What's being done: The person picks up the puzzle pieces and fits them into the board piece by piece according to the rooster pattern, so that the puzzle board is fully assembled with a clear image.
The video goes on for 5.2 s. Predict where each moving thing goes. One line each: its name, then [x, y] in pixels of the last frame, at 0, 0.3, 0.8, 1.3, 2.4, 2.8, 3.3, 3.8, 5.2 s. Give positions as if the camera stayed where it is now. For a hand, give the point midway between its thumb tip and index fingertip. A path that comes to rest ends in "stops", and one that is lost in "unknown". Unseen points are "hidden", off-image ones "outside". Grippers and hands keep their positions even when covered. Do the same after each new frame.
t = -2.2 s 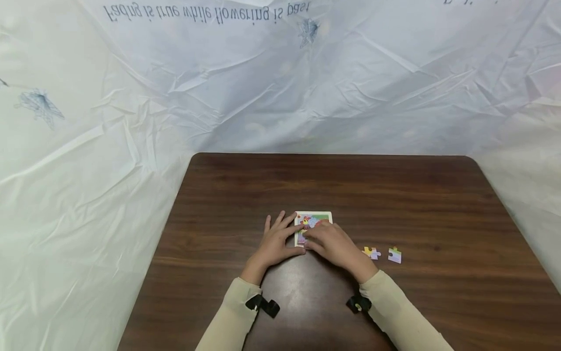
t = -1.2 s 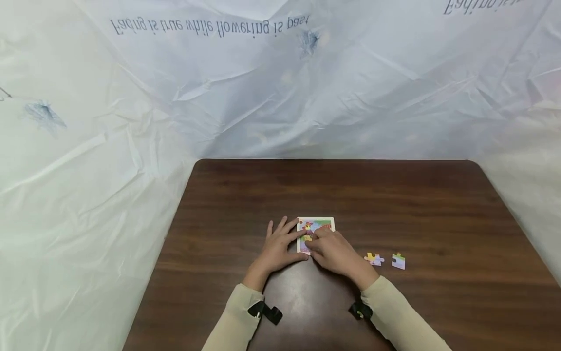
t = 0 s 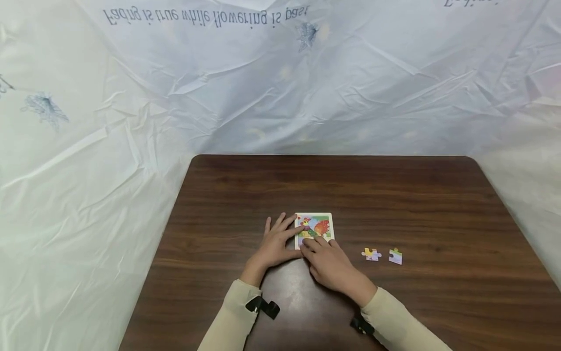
yellow and purple puzzle piece: [372, 254] [372, 254] [372, 254] hidden [370, 255] [364, 252] [353, 247] [330, 241] [313, 242]
right hand: [306, 257] [306, 258] [307, 256] [336, 250] [370, 258] [367, 254] [355, 249] [333, 245] [314, 248]

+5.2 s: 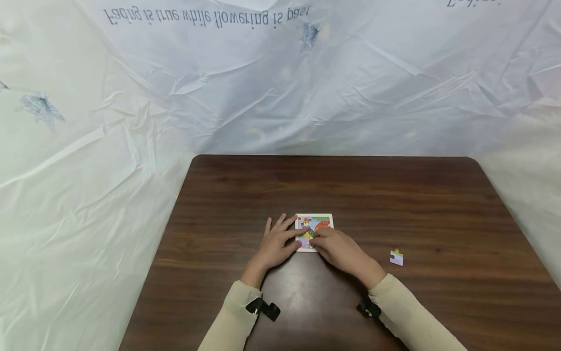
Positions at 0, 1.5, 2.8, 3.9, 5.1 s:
green and purple puzzle piece: [397, 257] [396, 256] [365, 240] [324, 243] [326, 243]
right hand: [314, 249] [388, 257] [363, 240] [321, 247] [327, 249]

